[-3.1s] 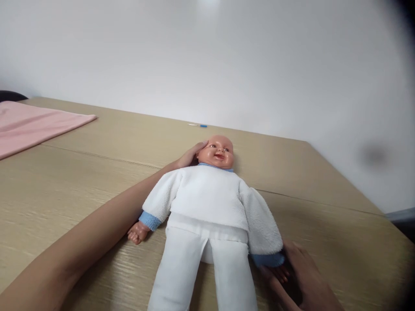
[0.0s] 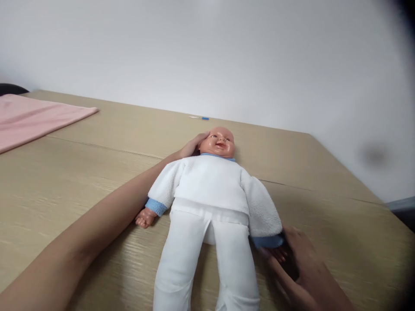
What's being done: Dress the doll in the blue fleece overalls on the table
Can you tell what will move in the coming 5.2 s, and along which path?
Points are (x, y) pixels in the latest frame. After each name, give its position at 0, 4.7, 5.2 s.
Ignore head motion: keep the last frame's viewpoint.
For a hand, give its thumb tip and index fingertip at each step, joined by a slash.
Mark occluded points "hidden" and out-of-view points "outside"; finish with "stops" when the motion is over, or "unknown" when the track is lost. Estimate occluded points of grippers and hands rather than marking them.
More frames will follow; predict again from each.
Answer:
baby doll in white top: (211, 190) (203, 159) (203, 159)

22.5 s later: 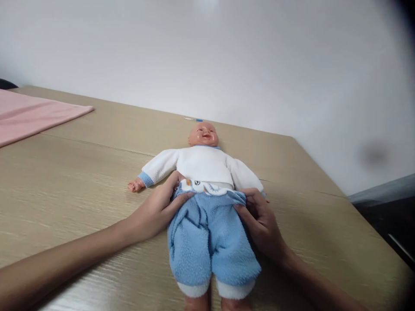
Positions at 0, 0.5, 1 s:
left hand: (193, 189)/(188, 189) (183, 194)/(182, 193) (183, 183)/(179, 183)
right hand: (234, 199)/(233, 198) (229, 199)/(228, 199) (228, 202)/(230, 206)

